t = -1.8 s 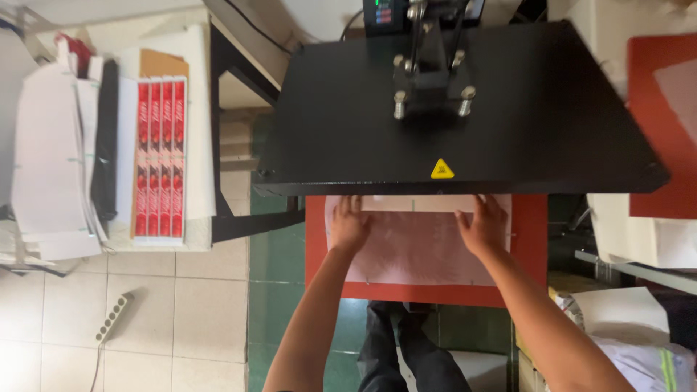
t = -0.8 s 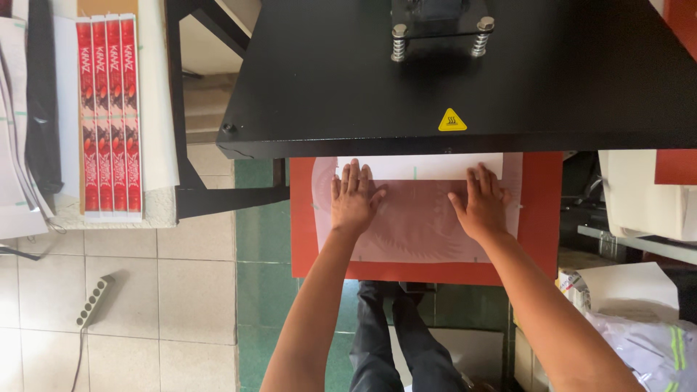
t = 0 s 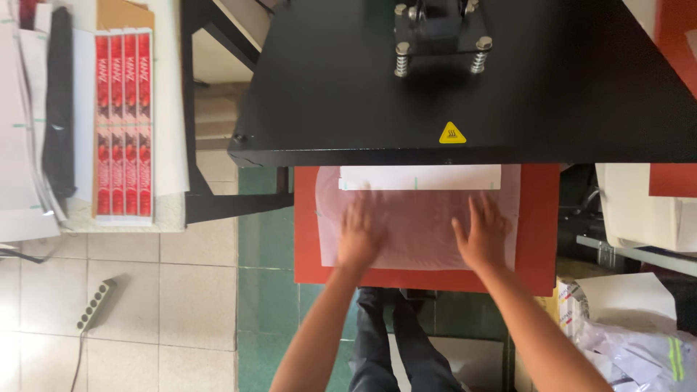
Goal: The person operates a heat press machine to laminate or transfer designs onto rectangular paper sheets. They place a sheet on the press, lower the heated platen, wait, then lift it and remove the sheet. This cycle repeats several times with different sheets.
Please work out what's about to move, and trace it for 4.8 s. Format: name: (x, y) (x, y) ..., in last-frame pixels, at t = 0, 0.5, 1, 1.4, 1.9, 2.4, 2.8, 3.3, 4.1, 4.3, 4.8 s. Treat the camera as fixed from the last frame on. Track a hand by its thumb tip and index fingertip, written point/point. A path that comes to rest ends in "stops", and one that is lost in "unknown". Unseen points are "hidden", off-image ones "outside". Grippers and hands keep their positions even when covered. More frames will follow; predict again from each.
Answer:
black heat press platen with lever: (452, 76) (452, 76) (452, 76) (452, 76) (484, 52) (443, 81) (428, 93) (421, 95) (420, 100) stops
red sliding heat press tray: (423, 226) (422, 226) (424, 207) (379, 217) stops
left hand: (387, 231)/(384, 200) (418, 297)/(428, 296) (425, 270)/(432, 264) (463, 259)/(453, 249) unknown
right hand: (453, 219)/(471, 194) (427, 306)/(421, 292) (436, 282)/(428, 264) (458, 284)/(455, 257) unknown

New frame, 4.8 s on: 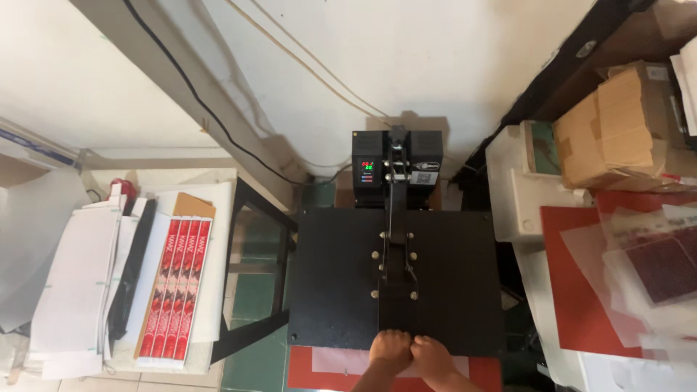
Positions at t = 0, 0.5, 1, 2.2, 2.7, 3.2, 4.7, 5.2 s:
left hand: (409, 347)/(405, 342) (406, 359)/(411, 332) outside outside outside outside (76, 344)/(90, 335) (71, 346)/(89, 337)
right hand: (411, 347)/(410, 348) (420, 379)/(419, 368) outside outside outside/(226, 385) outside/(177, 379) (189, 391)/(213, 365) outside/(192, 377)

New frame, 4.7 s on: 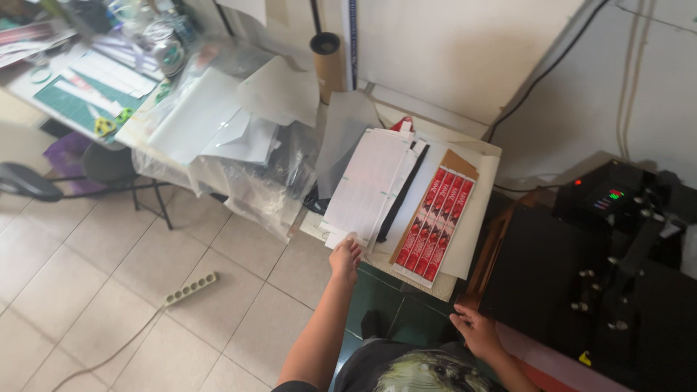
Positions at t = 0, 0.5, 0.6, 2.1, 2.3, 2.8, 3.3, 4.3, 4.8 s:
left hand: (350, 236)/(352, 234) (347, 235)/(350, 235) (348, 234)/(351, 234) (349, 232)/(347, 235) (347, 232)/(346, 236) (401, 271)/(402, 272) (436, 297)/(433, 287) outside outside
right hand: (447, 311)/(451, 300) (435, 311)/(440, 301) (432, 311)/(437, 301) (444, 309)/(449, 299) (443, 312)/(449, 303) (444, 317)/(461, 299) (487, 349)/(512, 335) outside outside

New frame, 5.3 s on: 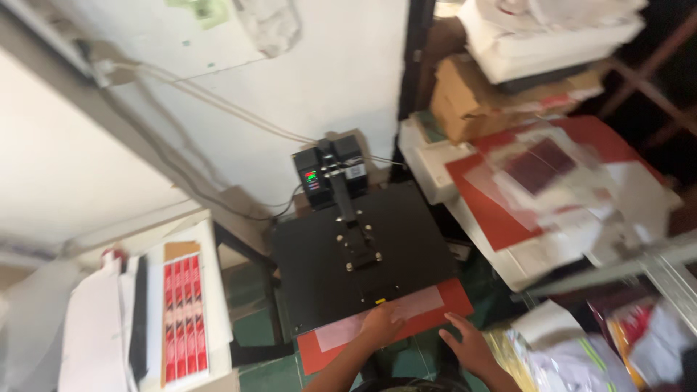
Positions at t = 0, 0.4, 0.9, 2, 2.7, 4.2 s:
left hand: (406, 319)/(399, 305) (385, 307)/(373, 299) (392, 329)/(388, 320) (396, 310)/(387, 306) (390, 312)/(380, 307) (387, 315)/(373, 308)
right hand: (439, 330)/(444, 310) (425, 297)/(422, 277) (433, 301)/(424, 284) (436, 301)/(433, 289) (426, 298)/(422, 285) (423, 306)/(419, 285)

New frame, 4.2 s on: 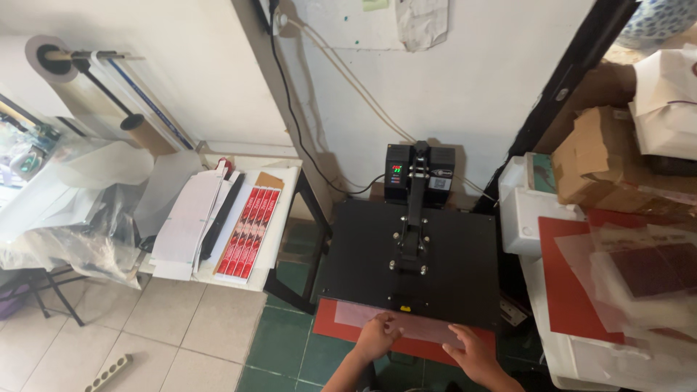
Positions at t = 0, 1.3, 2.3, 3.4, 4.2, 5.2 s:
left hand: (402, 331)/(393, 317) (386, 326)/(387, 315) (359, 307)/(351, 290) (372, 305)/(366, 289) (406, 311)/(404, 294) (388, 309)/(385, 294)
right hand: (441, 343)/(447, 323) (421, 353)/(438, 338) (406, 308)/(410, 285) (418, 313)/(428, 296) (453, 325)/(465, 314) (422, 321)/(431, 306)

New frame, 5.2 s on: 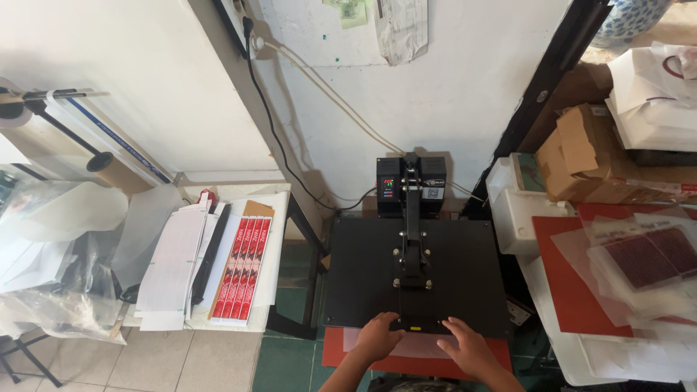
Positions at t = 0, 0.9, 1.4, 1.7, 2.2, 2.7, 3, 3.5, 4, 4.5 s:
left hand: (402, 333)/(396, 316) (405, 338)/(399, 318) (407, 340)/(400, 321) (406, 344)/(399, 326) (408, 344)/(400, 328) (409, 345)/(401, 329) (409, 345)/(402, 330) (409, 346)/(401, 330) (419, 348)/(415, 331) (418, 352)/(415, 333)
right hand: (437, 340)/(443, 322) (444, 348)/(449, 328) (443, 351)/(448, 330) (444, 355)/(447, 334) (441, 353)/(445, 332) (442, 352)/(446, 333) (441, 352)/(444, 331) (441, 353)/(445, 332) (454, 359)/(459, 337) (455, 368)/(461, 346)

